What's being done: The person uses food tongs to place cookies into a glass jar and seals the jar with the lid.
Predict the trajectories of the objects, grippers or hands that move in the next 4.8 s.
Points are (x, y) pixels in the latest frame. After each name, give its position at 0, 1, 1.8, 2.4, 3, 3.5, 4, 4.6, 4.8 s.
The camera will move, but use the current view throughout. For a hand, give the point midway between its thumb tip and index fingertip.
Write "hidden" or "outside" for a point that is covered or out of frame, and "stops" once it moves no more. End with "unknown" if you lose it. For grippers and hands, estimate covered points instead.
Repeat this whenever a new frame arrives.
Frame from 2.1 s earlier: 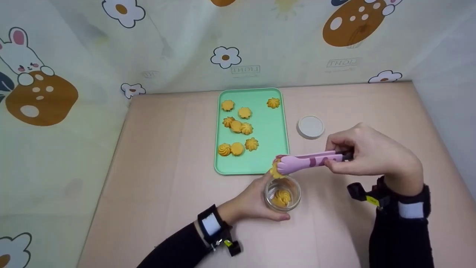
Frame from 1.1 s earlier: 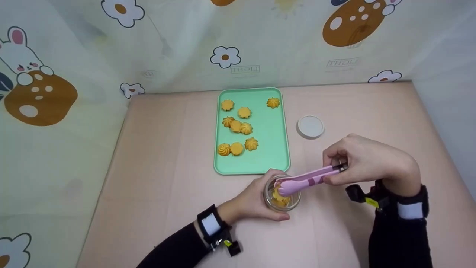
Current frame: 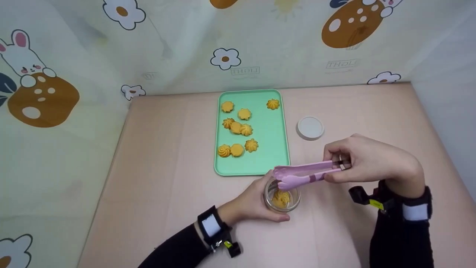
pink food tongs: (312, 173) (305, 119) (289, 106) (288, 106) (285, 107) (286, 109) (293, 114) (298, 116) (302, 118)
right hand: (328, 178) (312, 129) (296, 113) (293, 113) (291, 115) (293, 119) (301, 123) (304, 127) (309, 129)

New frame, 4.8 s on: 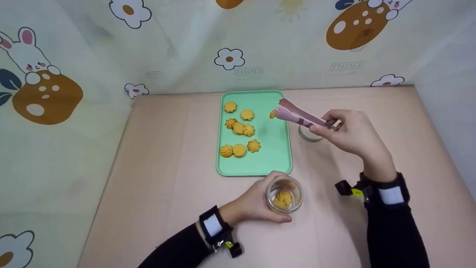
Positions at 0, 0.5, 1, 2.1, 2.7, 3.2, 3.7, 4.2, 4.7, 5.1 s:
pink food tongs: (306, 119) (321, 141) (329, 183) (325, 188) (322, 185) (324, 173) (309, 135) (276, 112) (263, 112) (262, 114)
yellow swirl cookie: (275, 114) (280, 141) (285, 192) (284, 198) stops
right hand: (312, 130) (331, 152) (339, 188) (333, 194) (330, 192) (332, 180) (315, 144) (283, 121) (269, 120) (269, 122)

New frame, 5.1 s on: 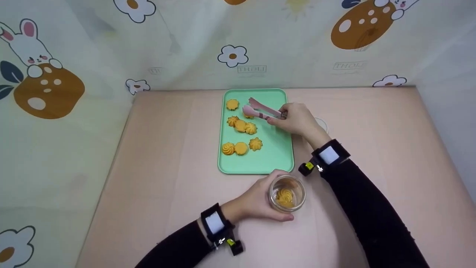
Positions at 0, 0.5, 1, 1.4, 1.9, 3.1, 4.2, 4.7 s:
pink food tongs: (265, 112) (265, 117) (268, 114) (279, 112) (297, 143) (323, 181) (321, 187) (321, 187)
yellow flower-shaped cookie: (249, 113) (248, 114) (248, 109) (256, 105) (264, 143) (284, 184) (284, 196) (286, 199)
right hand: (271, 120) (271, 126) (274, 124) (287, 122) (310, 151) (336, 190) (335, 193) (335, 193)

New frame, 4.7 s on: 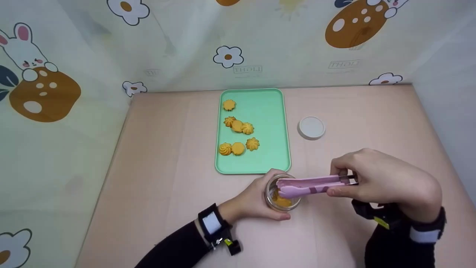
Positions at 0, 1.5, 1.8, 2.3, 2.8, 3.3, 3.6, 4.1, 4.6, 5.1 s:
pink food tongs: (316, 186) (308, 126) (280, 115) (250, 101) (245, 102) (244, 110) (245, 111) (252, 113) (278, 117) (301, 136)
yellow flower-shaped cookie: (229, 106) (229, 106) (229, 106) (229, 106) (229, 106) (228, 108) (228, 108) (234, 109) (252, 110) (266, 131)
right hand: (330, 192) (314, 139) (287, 125) (258, 110) (250, 110) (249, 116) (250, 117) (260, 120) (287, 127) (312, 145)

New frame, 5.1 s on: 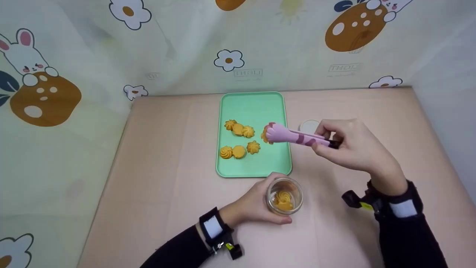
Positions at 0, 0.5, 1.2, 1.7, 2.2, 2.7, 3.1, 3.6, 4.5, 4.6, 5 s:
pink food tongs: (302, 138) (318, 172) (320, 184) (316, 187) (314, 188) (315, 186) (318, 178) (314, 150) (273, 146) stops
yellow flower-shaped cookie: (267, 134) (279, 177) (283, 193) (281, 197) (280, 198) stops
right hand: (313, 147) (330, 176) (334, 188) (331, 189) (330, 191) (330, 189) (332, 182) (323, 158) (280, 153) stops

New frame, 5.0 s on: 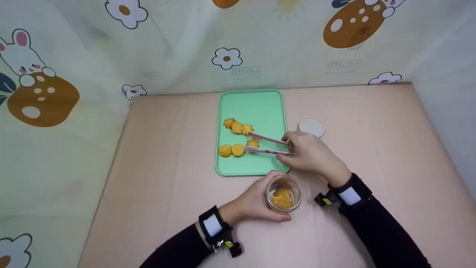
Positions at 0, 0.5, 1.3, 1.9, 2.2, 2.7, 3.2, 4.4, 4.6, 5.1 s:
pink food tongs: (271, 146) (271, 146) (272, 148) (272, 147) (272, 147) (276, 145) (276, 144) (313, 156) (320, 163) (315, 179)
yellow star-shaped cookie: (252, 145) (252, 145) (251, 145) (251, 144) (251, 145) (253, 141) (253, 141) (275, 156) (281, 165) (280, 182)
right hand: (278, 151) (277, 152) (278, 153) (278, 152) (280, 152) (283, 151) (284, 150) (324, 162) (332, 172) (326, 185)

